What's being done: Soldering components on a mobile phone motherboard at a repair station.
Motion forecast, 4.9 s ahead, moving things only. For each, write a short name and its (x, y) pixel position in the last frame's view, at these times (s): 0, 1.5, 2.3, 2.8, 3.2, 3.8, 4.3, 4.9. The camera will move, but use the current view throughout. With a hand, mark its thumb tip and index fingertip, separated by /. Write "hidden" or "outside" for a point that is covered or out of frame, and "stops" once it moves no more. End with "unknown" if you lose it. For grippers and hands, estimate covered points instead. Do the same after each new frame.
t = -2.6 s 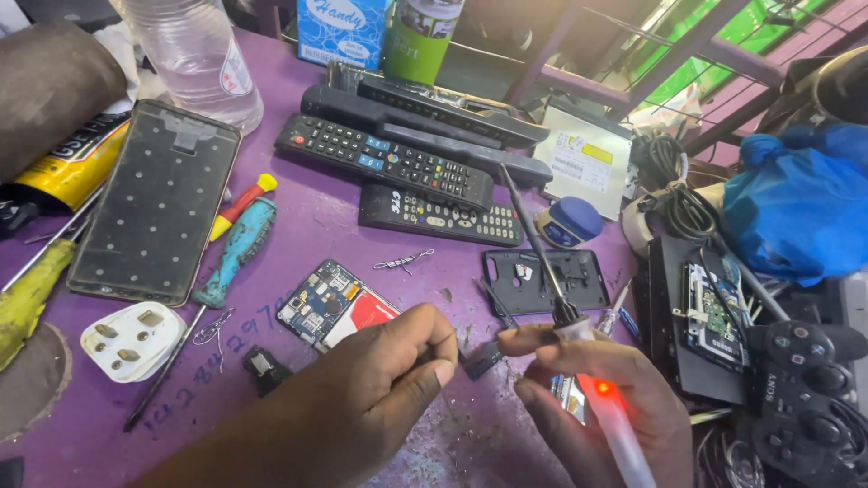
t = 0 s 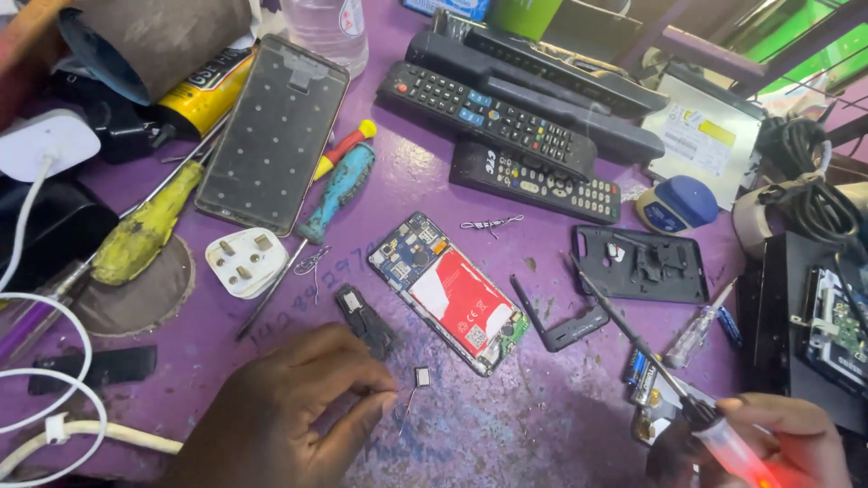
soldering iron with red indicator light: (694, 411) (683, 388) (698, 421) (589, 436) (589, 436) (596, 439) (594, 440) (566, 442)
twisted bundle of solder wire: (490, 224) (492, 224) (397, 330) (381, 342) (381, 327) stops
left hand: (383, 394)/(382, 395) (468, 239)/(467, 242) (370, 357)/(369, 362) (381, 400)/(365, 377) (405, 399)/(395, 399) (396, 380)/(404, 367) (392, 373)/(377, 370) (396, 385)/(370, 397)
right hand: (740, 447)/(732, 403) (737, 425)/(717, 375) (760, 413)/(727, 426) (643, 449)/(621, 421) (639, 457)/(617, 428) outside/(626, 438) (641, 480)/(611, 428) (602, 473)/(580, 435)

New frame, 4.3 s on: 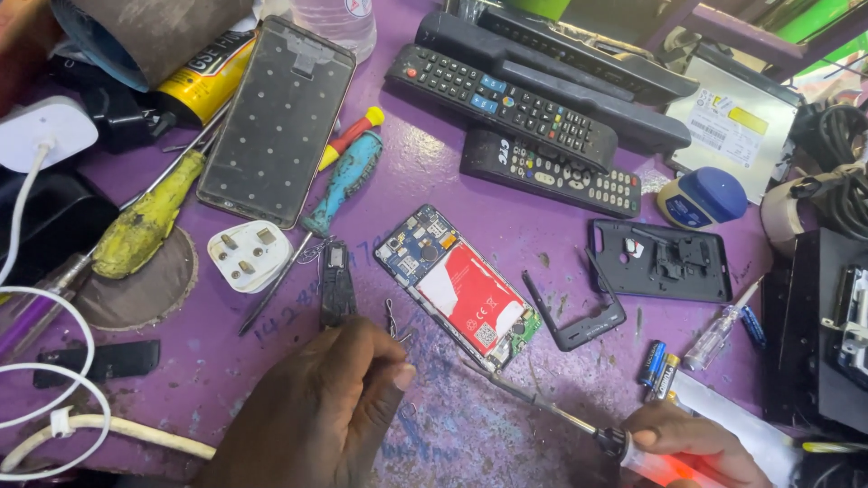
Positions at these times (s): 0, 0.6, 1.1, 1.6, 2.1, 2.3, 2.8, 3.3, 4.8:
soldering iron with red indicator light: (610, 441) (582, 442) (571, 440) stops
left hand: (403, 372)/(387, 367) (407, 382)/(381, 395) stops
right hand: (660, 484)/(629, 429) (619, 476)/(596, 436) (615, 474)/(591, 440) (613, 473)/(595, 436) (614, 476)/(599, 437) (616, 475)/(598, 435) (607, 475)/(589, 437) stops

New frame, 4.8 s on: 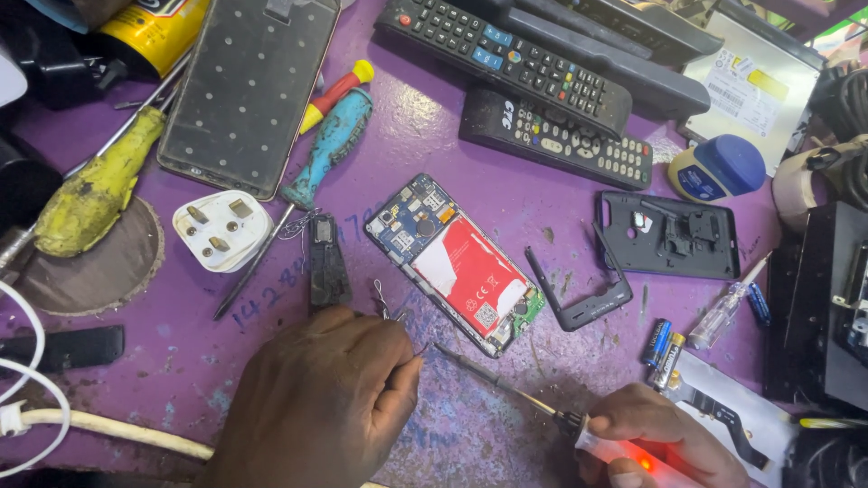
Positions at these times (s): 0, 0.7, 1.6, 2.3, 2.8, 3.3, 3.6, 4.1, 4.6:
soldering iron with red indicator light: (570, 423) (599, 434) (580, 427) (580, 429) (584, 430) (581, 429) (584, 428) (579, 429) (579, 432)
left hand: (400, 357)/(379, 384) (414, 369)/(405, 375) (416, 365)/(411, 370) (411, 360)/(406, 372) (407, 359)/(403, 377) stops
right hand: (616, 465)/(600, 422) (653, 471)/(632, 427) (632, 469)/(610, 425) stops

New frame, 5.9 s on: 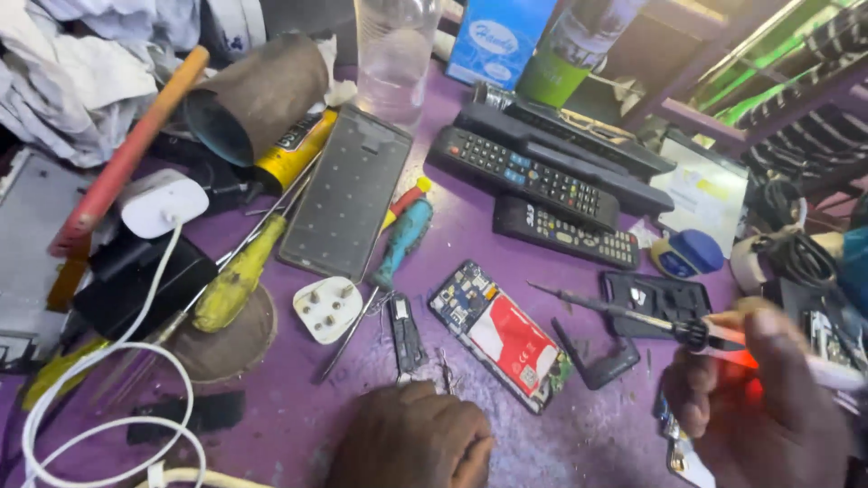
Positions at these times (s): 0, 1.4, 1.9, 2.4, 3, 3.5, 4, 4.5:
soldering iron with red indicator light: (692, 333) (314, 393) (683, 448) (710, 456) (600, 416) (593, 413) (607, 419) (616, 432)
right hand: (758, 322)/(729, 342) (323, 425)/(341, 411) outside/(713, 453) (743, 448)/(710, 461) (652, 414)/(618, 413) (645, 409)/(608, 409) (669, 409)/(625, 414) (684, 430)/(634, 427)

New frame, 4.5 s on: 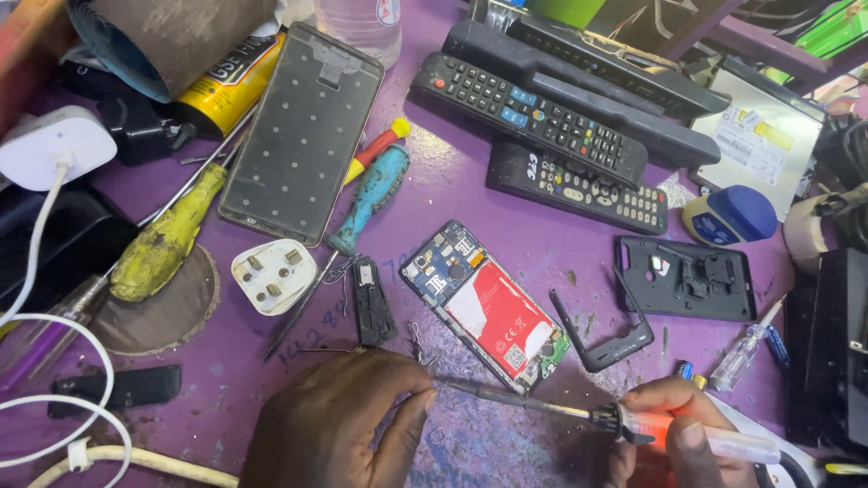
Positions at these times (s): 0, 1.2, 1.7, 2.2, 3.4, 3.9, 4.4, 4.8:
soldering iron with red indicator light: (606, 419) (610, 425) (601, 429) (599, 432) (595, 440) (601, 443) (594, 444) (604, 441)
right hand: (686, 425)/(629, 412) (657, 424)/(632, 407) (675, 444)/(632, 417) (664, 455)/(625, 424) (658, 469)/(618, 433) (666, 470)/(627, 435) (652, 472)/(624, 442) (669, 475)/(633, 436)

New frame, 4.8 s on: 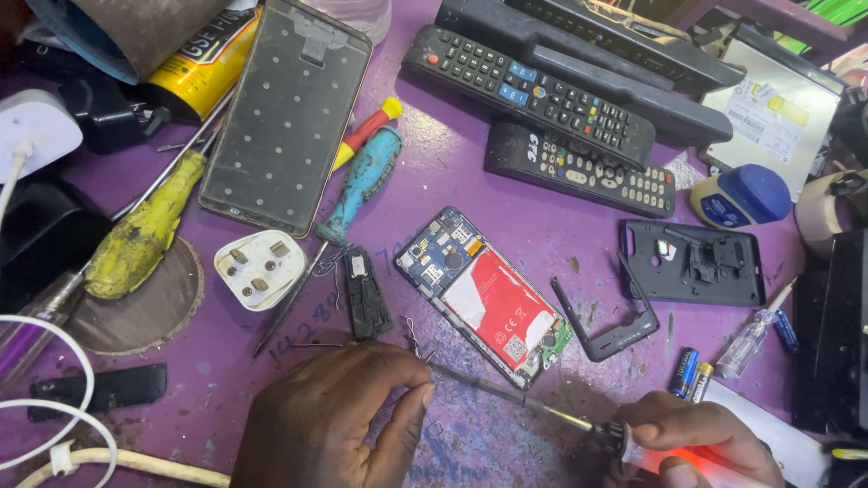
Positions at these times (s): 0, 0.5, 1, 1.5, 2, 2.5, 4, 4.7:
soldering iron with red indicator light: (608, 434) (606, 438) (602, 438) (681, 411) (698, 408) (579, 480) (556, 450) (555, 451)
left hand: (418, 385)/(423, 384) (420, 381)/(422, 381) (419, 383)/(421, 381) (412, 387)/(421, 389) (400, 414)/(396, 410) (191, 462)/(194, 454) (403, 372)/(400, 384) (406, 371)/(397, 385)
right hand: (675, 468)/(638, 429) (669, 468)/(633, 431) (659, 462)/(631, 428) (741, 390)/(689, 402) (761, 420)/(708, 401) outside/(614, 472) (589, 479)/(593, 464) (588, 485)/(588, 461)

